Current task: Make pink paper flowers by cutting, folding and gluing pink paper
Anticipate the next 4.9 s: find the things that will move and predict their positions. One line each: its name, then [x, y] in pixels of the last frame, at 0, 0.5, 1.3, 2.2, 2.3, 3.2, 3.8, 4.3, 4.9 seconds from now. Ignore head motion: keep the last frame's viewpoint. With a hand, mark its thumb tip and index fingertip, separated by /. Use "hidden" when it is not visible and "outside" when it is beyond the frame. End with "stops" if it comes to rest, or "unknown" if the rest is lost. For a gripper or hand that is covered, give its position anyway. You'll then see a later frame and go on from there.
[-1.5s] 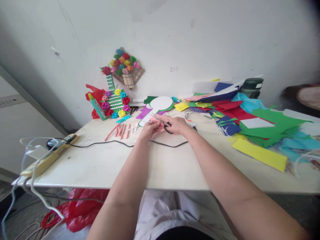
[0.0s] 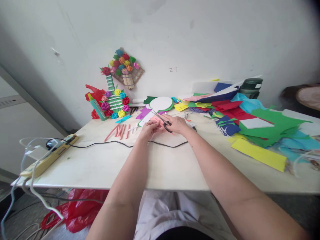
black-handled scissors: [163, 121] [169, 114] [165, 130] [166, 134] stops
left hand: [160, 124]/[159, 123] [149, 119]/[150, 118] [146, 117]/[146, 116] [153, 118]/[153, 118] [153, 118]/[153, 119] [153, 117]/[152, 120] [152, 118]/[151, 120] [150, 116]/[151, 119] [154, 118]/[155, 120]
right hand: [165, 125]/[163, 114] [171, 113]/[163, 115] [167, 131]/[165, 128] [157, 124]/[158, 128] stops

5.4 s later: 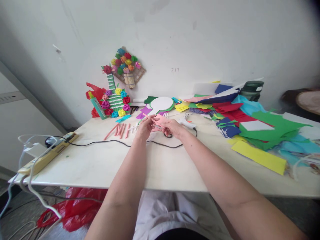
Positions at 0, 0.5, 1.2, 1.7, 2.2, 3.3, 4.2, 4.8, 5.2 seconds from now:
left hand: [152, 117]/[155, 116] [153, 117]/[155, 118] [153, 117]/[156, 119] [156, 122]/[157, 119] [156, 122]/[157, 119] [156, 121]/[156, 120] [157, 120]/[157, 123] [154, 117]/[157, 123] [160, 120]/[158, 126]

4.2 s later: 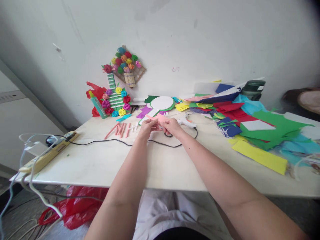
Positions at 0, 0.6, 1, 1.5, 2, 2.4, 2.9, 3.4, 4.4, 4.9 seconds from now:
pink paper strip: [155, 121] [157, 122] [157, 122] [156, 121] [158, 123] [161, 125] [164, 129] [159, 126] [157, 134] [157, 134]
left hand: [158, 119]/[158, 122] [154, 116]/[158, 123] [160, 119]/[158, 126] [158, 118]/[158, 125] [155, 117]/[156, 125] [158, 119]/[157, 125] [156, 117]/[156, 124] [157, 118]/[157, 122] [162, 121]/[161, 123] [163, 122]/[162, 126]
right hand: [158, 122]/[164, 129] [160, 124]/[162, 129] [160, 123]/[162, 128] [158, 122]/[161, 128] [158, 124]/[162, 130] [158, 122]/[160, 130] [158, 123]/[159, 130] [157, 124]/[161, 131] [163, 121]/[161, 121] [163, 122]/[160, 122]

